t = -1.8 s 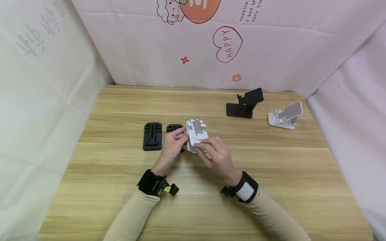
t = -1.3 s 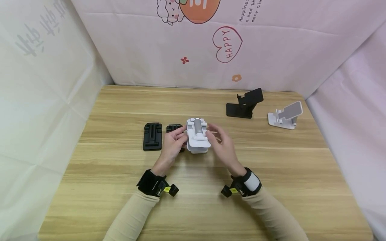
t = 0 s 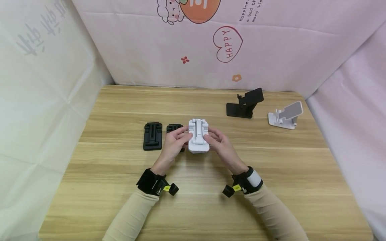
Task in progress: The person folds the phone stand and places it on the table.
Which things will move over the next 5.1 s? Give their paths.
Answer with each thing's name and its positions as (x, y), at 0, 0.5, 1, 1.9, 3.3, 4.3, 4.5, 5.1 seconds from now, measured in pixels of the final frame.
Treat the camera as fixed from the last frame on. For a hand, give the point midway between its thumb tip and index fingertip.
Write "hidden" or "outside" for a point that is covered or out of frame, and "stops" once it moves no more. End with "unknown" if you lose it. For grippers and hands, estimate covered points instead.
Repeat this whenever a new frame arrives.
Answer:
white folding phone stand: (198, 135) (198, 135) (203, 134) (223, 131) (230, 136) (226, 141) stops
black folding phone stand: (245, 104) (245, 104) (245, 104) (246, 104) (246, 104) (245, 106) (247, 104) (237, 101)
left hand: (195, 130) (196, 132) (198, 132) (214, 128) (222, 135) (212, 132) (210, 132) (201, 126)
right hand: (209, 131) (210, 131) (252, 105) (262, 96) (256, 97) (255, 100) (258, 98) (250, 95)

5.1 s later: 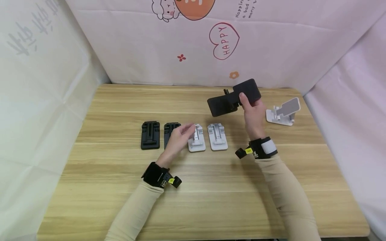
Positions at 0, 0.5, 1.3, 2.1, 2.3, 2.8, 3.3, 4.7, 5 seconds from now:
black folding phone stand: (234, 98) (218, 112) (209, 134) (205, 132) (205, 132) (205, 133) (205, 134) stops
left hand: (198, 125) (197, 124) (200, 136) stops
right hand: (247, 93) (229, 107) (216, 123) (208, 125) stops

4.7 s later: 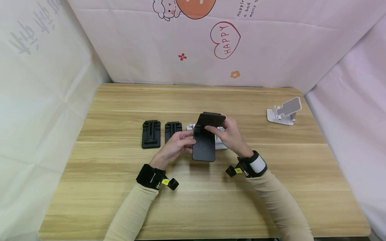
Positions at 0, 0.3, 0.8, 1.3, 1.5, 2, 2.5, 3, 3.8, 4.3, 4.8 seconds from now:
black folding phone stand: (206, 135) (206, 135) (200, 132) stops
left hand: (202, 137) (202, 136) (197, 131) (195, 129) (195, 128) stops
right hand: (210, 123) (210, 123) (218, 117) (217, 122) (214, 127) (209, 139) (207, 142) (206, 144) (213, 127) (211, 129) (210, 130)

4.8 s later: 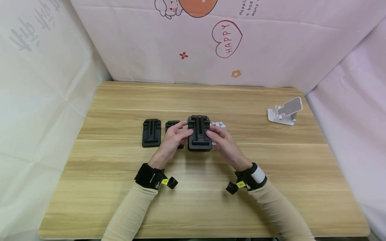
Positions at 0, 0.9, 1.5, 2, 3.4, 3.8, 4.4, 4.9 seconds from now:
black folding phone stand: (200, 133) (200, 133) (227, 124) (235, 129) (236, 133) stops
right hand: (211, 129) (213, 129) (241, 122) (250, 125) (250, 131) (258, 123) (303, 106) (293, 107)

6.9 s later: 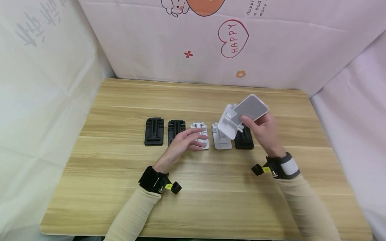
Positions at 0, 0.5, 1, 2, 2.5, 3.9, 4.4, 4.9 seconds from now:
white folding phone stand: (242, 116) (221, 138) (216, 143) (213, 141) (214, 143) (212, 145) (207, 140) (206, 139)
left hand: (206, 132) (206, 135) (207, 139) (206, 140) (207, 141) (208, 142) (203, 137) (202, 136)
right hand: (248, 112) (225, 131) (221, 136) (216, 137) (216, 135) (217, 133) (225, 132) (223, 134)

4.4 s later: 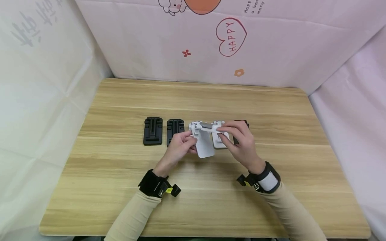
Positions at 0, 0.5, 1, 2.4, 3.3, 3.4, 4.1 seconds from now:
right hand: (223, 131) (221, 133) (217, 137) (218, 144) (217, 136) stops

